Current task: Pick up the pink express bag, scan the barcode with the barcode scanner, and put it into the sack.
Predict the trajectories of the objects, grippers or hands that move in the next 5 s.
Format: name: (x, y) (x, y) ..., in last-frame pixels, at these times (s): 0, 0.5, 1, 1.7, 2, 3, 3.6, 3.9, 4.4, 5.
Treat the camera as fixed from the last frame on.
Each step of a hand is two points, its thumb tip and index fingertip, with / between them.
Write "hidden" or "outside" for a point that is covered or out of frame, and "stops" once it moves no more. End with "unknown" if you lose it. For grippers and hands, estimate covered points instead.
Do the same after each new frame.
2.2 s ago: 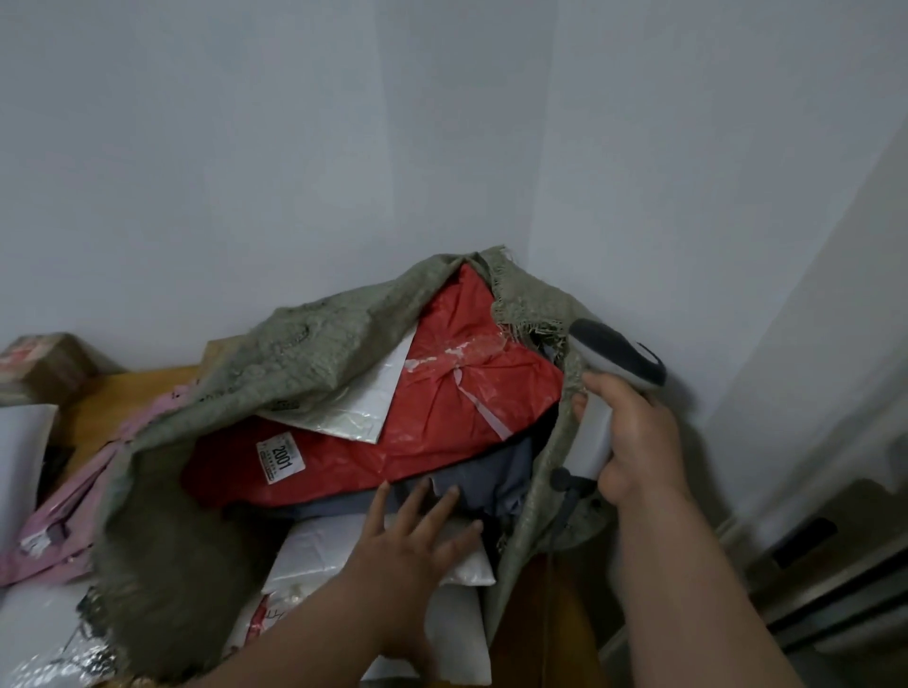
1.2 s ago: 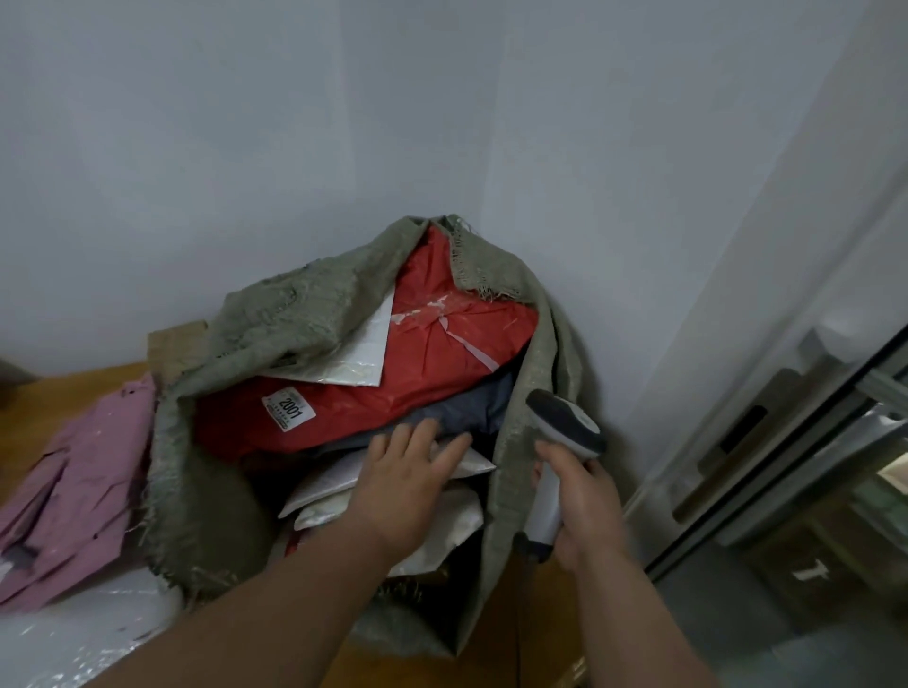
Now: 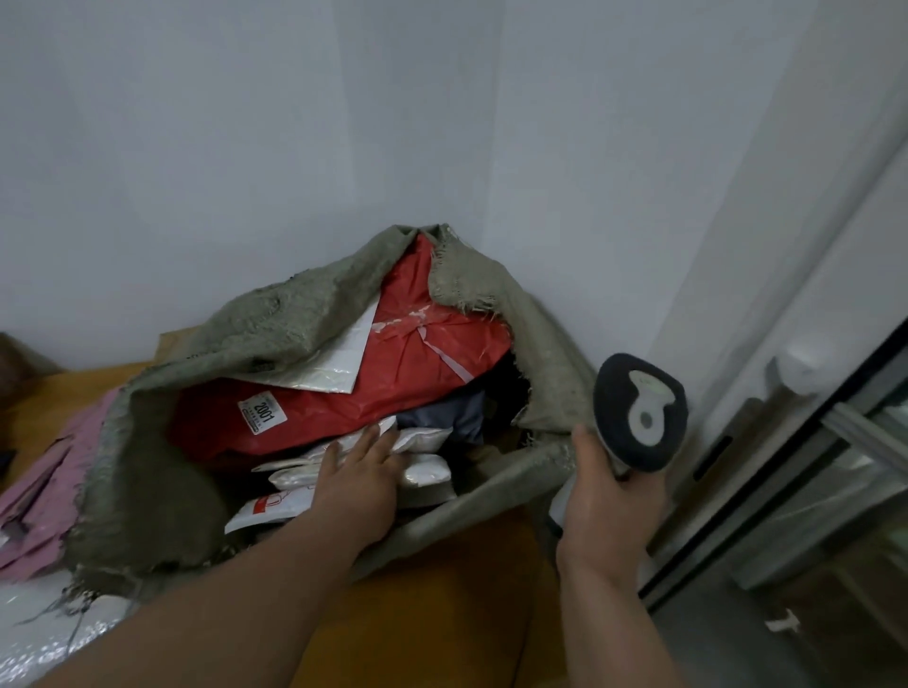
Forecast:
handheld barcode scanner: (631, 430) (539, 394) (76, 499) (21, 492) (91, 476) (25, 433) outside outside outside outside
pink express bag: (50, 489) (50, 489) (50, 489) (50, 489) (27, 472) outside outside outside outside outside
left hand: (391, 478)/(413, 443) (373, 496)/(382, 447) outside outside (58, 563)/(32, 503) outside outside outside outside outside
right hand: (578, 420)/(619, 405) (480, 396)/(510, 370) (14, 524)/(50, 499) outside (47, 496)/(68, 483) outside/(13, 426) outside outside outside outside

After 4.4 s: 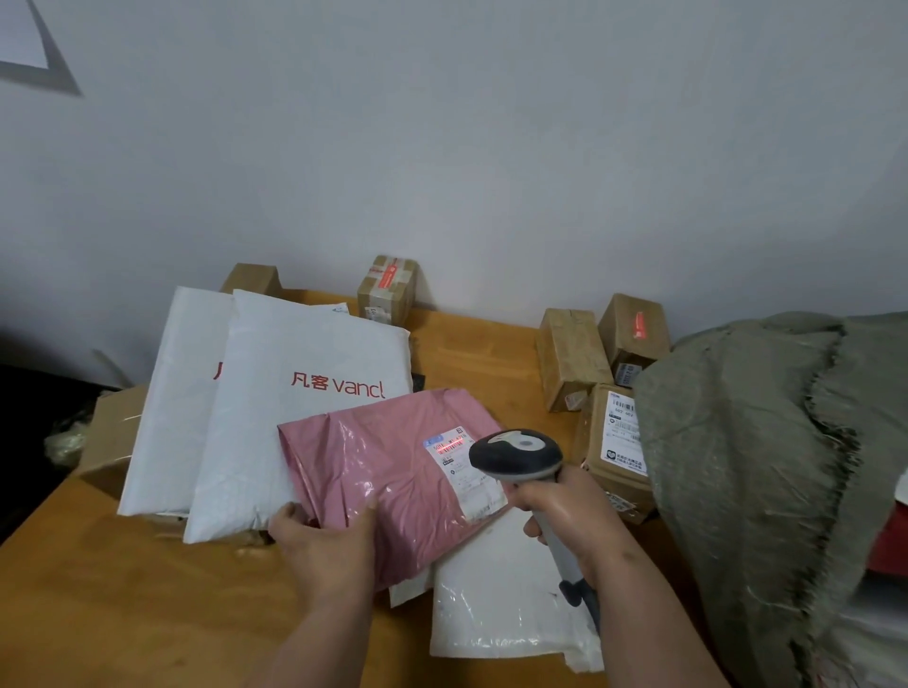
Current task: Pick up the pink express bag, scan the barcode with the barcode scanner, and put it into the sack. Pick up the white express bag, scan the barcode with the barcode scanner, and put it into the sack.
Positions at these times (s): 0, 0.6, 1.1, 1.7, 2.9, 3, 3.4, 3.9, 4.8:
handheld barcode scanner: (521, 472) (519, 468) (518, 467) (540, 447) outside outside outside outside outside
pink express bag: (397, 479) (399, 476) (399, 474) (403, 408) outside outside outside outside outside
left hand: (380, 489)/(298, 501) (386, 494)/(309, 520) (396, 507)/(336, 518) (393, 440)/(375, 428) outside outside outside outside/(906, 577) outside
right hand: (514, 501)/(507, 487) (514, 502)/(512, 487) (512, 498)/(509, 484) (523, 474)/(525, 463) outside outside outside outside outside

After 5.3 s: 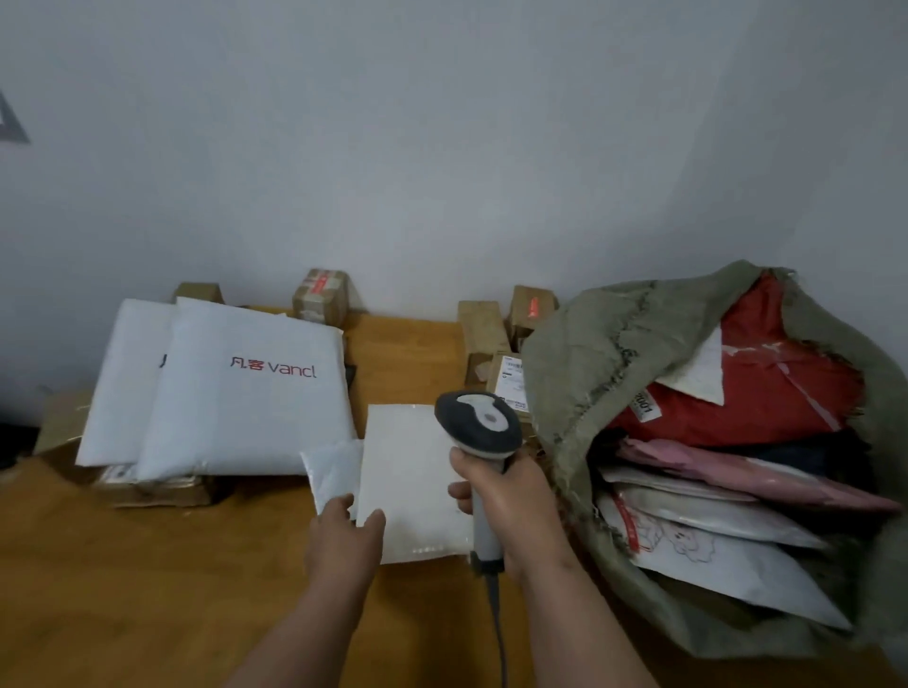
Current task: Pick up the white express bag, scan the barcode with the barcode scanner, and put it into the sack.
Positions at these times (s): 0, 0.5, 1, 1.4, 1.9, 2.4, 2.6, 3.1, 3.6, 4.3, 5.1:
handheld barcode scanner: (481, 444) (465, 467) (444, 451) (440, 458) (478, 528) (474, 538) (449, 516) (413, 437) (391, 429) (407, 429) (429, 431)
cream-white bubble mailer: (418, 479) (415, 473) (395, 415) (405, 421) (430, 473) (427, 440) (380, 393) (334, 389) (322, 384) (334, 383) (351, 390)
left hand: (376, 508)/(350, 493) (381, 496)/(357, 488) (353, 438)/(348, 426) (320, 503)/(357, 445) (361, 547)/(362, 549) (357, 498)/(355, 477) (326, 456)/(318, 434) (284, 447)/(274, 430) (270, 435)/(261, 417) (283, 440)/(275, 421) (303, 448)/(296, 426)
right hand: (449, 452)/(459, 448) (444, 471)/(457, 474) (421, 450)/(438, 448) (407, 442)/(437, 443) (456, 497)/(471, 507) (444, 518)/(449, 528) (423, 505)/(424, 523) (383, 444)/(388, 451) (369, 458)/(379, 449) (387, 459)/(394, 448) (412, 462)/(417, 451)

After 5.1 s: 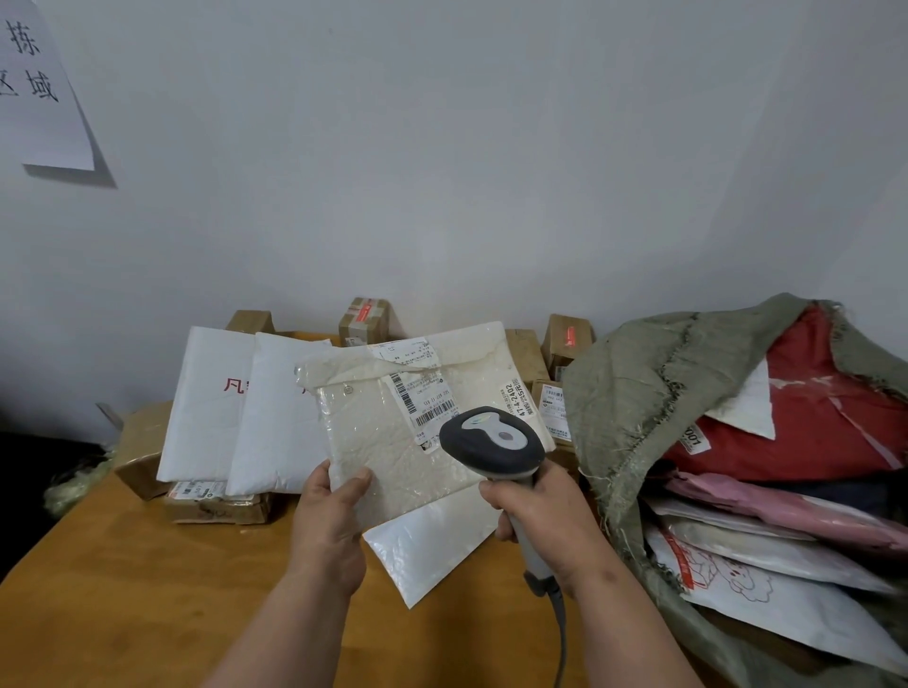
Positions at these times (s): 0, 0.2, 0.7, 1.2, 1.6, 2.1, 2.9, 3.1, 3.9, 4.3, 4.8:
handheld barcode scanner: (497, 460) (508, 461) (635, 458) outside outside outside (861, 426) (863, 426) (499, 468) (483, 498) (489, 491)
cream-white bubble mailer: (418, 417) (423, 414) (530, 349) (807, 394) (788, 459) (755, 470) (743, 469) (744, 481) (778, 490) stops
left hand: (370, 471)/(362, 450) (374, 470)/(365, 452) (465, 403)/(460, 375) (708, 415)/(724, 381) (730, 476)/(723, 448) (706, 462)/(712, 437) (707, 448)/(715, 438) (713, 452)/(718, 431) (400, 503)/(384, 482) (425, 530)/(405, 499) (418, 507)/(419, 493)
right hand: (483, 489)/(484, 478) (493, 488)/(492, 475) (600, 472)/(604, 472) (884, 550)/(906, 541) outside (880, 432)/(906, 396) (827, 433)/(839, 418) (830, 429)/(844, 419) (472, 466)/(484, 463) (462, 493)/(476, 499) (467, 485)/(480, 489)

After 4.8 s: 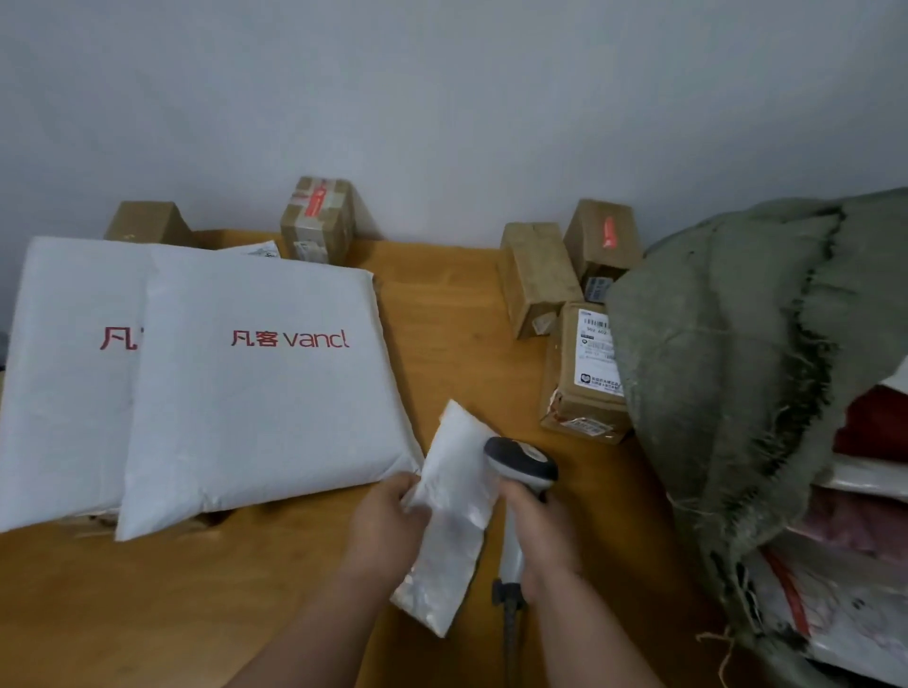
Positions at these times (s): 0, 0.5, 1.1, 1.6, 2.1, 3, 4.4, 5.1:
handheld barcode scanner: (519, 481) (482, 506) (496, 592) outside outside outside outside outside
small white express bag: (451, 514) (429, 485) (367, 534) (385, 534) (354, 529) (346, 552) outside outside
left hand: (419, 498)/(418, 473) (397, 544)/(437, 507) (265, 603)/(289, 554) (272, 632)/(295, 606) (227, 628)/(245, 606) (196, 654)/(216, 644) outside (704, 501)/(682, 417)
right hand: (488, 474)/(505, 477) (414, 511)/(435, 475) (390, 641)/(430, 573) outside outside outside outside outside

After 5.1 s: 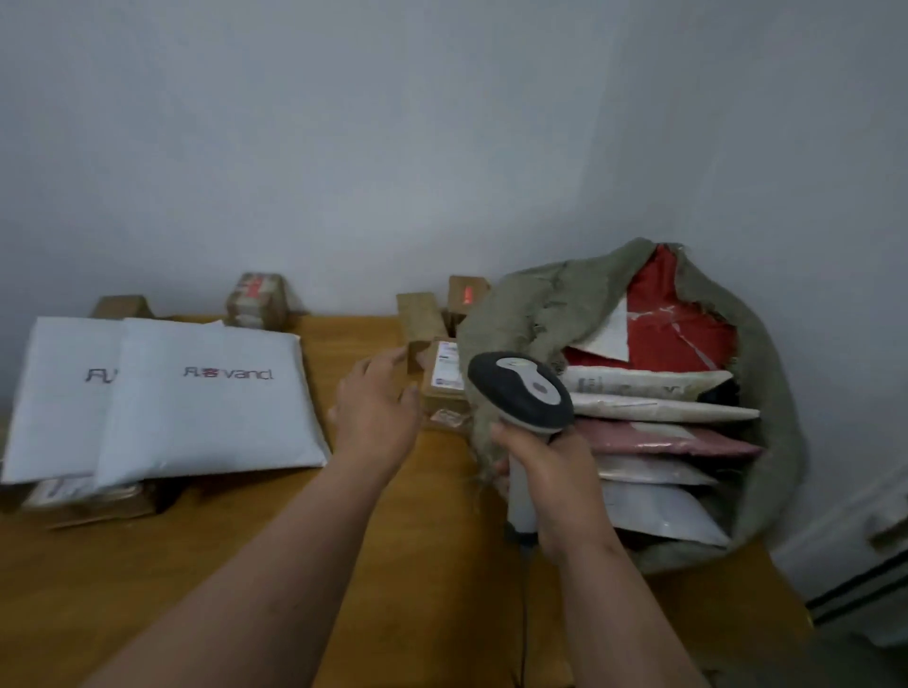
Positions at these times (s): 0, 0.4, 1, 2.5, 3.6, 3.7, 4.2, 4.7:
handheld barcode scanner: (521, 410) (211, 463) (165, 398) (359, 411) (265, 382) (243, 378) (205, 379) (218, 384)
large white Vancl mailer: (210, 400) (210, 400) (210, 400) (336, 426) (226, 398) (227, 398) (235, 387) (239, 388)
left hand: (409, 377)/(401, 343) (68, 504)/(65, 479) (95, 423)/(67, 420) (238, 418)/(245, 395) (139, 459)/(126, 449) (138, 462)/(128, 451) (152, 457)/(146, 444) (165, 464)/(155, 449)
right hand: (484, 423)/(499, 411) (167, 473)/(201, 458) (134, 406)/(157, 401) (299, 456)/(357, 403) (232, 387)/(257, 384) (210, 387)/(231, 383) (164, 400)/(189, 393) (178, 405)/(200, 399)

